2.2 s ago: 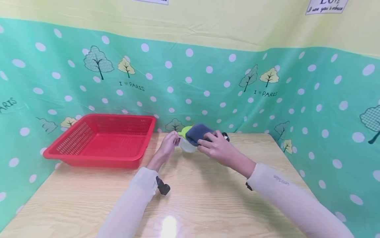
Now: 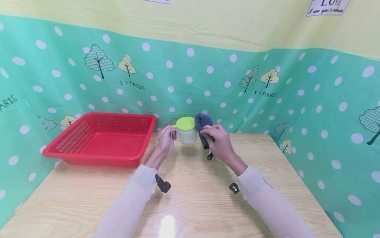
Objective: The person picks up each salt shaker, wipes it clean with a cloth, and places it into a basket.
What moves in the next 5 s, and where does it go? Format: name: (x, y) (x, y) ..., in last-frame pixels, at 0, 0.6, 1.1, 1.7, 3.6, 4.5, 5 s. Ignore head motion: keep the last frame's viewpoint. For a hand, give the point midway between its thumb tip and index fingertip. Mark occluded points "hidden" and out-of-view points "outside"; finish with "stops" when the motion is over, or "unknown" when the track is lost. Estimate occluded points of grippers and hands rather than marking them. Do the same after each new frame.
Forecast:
salt shaker with green lid: (186, 130) (178, 120) (164, 117) (142, 117) (132, 138) stops
dark blue cleaning cloth: (204, 127) (199, 133) (212, 130) (238, 125) (251, 128) (250, 130) (249, 141)
left hand: (170, 131) (161, 123) (146, 121) (122, 121) (118, 140) unknown
right hand: (201, 134) (201, 137) (214, 134) (241, 128) (255, 130) (253, 132) (251, 140)

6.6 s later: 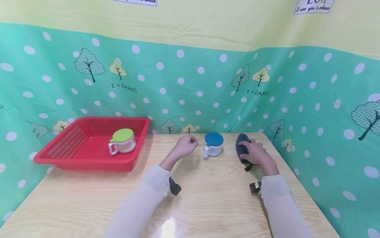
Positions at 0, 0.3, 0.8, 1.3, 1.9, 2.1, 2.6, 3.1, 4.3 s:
salt shaker with blue lid: (213, 144) (213, 144) (213, 144) (213, 144) (211, 145) (211, 145) (208, 146) (195, 138) (189, 136)
dark blue cleaning cloth: (242, 147) (242, 147) (242, 147) (242, 147) (242, 147) (242, 147) (242, 146) (241, 137) (203, 126)
left hand: (195, 143) (198, 147) (202, 149) (206, 149) (202, 149) (201, 149) (196, 146) (182, 139) (174, 139)
right hand: (239, 150) (239, 150) (238, 150) (239, 150) (239, 149) (239, 149) (242, 147) (241, 139) (205, 133)

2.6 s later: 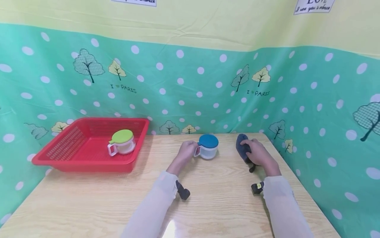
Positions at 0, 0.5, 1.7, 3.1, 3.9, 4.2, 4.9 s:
salt shaker with blue lid: (208, 147) (195, 139) (189, 137) (187, 137) (185, 135) (184, 134) (186, 131)
dark blue cleaning cloth: (242, 147) (242, 138) (203, 127) (201, 130) (199, 142) (191, 147) (183, 146)
left hand: (196, 147) (182, 140) (174, 140) (173, 139) stops
right hand: (243, 148) (241, 140) (205, 134) (202, 139) (198, 153) (191, 159) (187, 150)

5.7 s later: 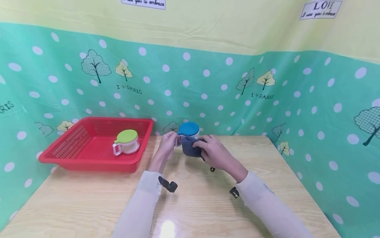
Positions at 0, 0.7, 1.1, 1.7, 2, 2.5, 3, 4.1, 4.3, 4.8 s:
salt shaker with blue lid: (189, 132) (188, 134) (189, 133) (189, 132) (190, 132) (189, 131) (188, 131) (194, 138) stops
dark blue cleaning cloth: (191, 146) (195, 155) (202, 147) (203, 145) (194, 149) (201, 144) (193, 149) (207, 131) (206, 126) (207, 131)
right hand: (195, 151) (200, 156) (205, 148) (204, 148) (198, 153) (203, 148) (197, 152) (209, 136) (210, 131) (210, 135)

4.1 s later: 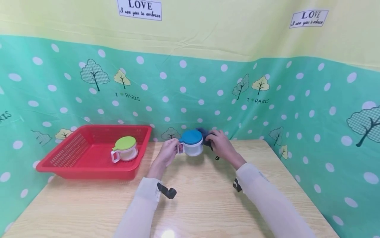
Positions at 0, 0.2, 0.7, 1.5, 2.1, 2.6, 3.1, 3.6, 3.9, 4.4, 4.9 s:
salt shaker with blue lid: (192, 143) (192, 143) (193, 144) (197, 148) (196, 148) (192, 147) (195, 149) (191, 148) (192, 149) (193, 150) (192, 152)
right hand: (207, 141) (207, 136) (207, 139) (207, 137) (207, 137) (208, 146) (203, 142) (203, 150) (201, 148) (200, 148) (200, 153)

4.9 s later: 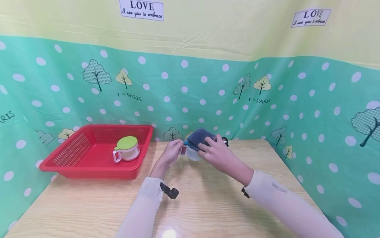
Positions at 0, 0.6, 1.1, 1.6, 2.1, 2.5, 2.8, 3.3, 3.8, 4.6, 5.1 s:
salt shaker with blue lid: (193, 152) (196, 148) (191, 145) (191, 151) (195, 146) (193, 143) (190, 141) (188, 139) stops
dark blue cleaning cloth: (199, 139) (204, 130) (207, 138) (195, 136) (204, 129) (208, 134) (207, 140) (199, 155) (195, 158) (190, 160) (202, 155)
left hand: (181, 147) (181, 147) (178, 145) (179, 145) (180, 145) (178, 145) (176, 143) stops
right hand: (201, 153) (204, 143) (207, 153) (195, 151) (205, 139) (209, 140) (206, 147) (199, 161) (195, 164) (195, 161) (205, 155)

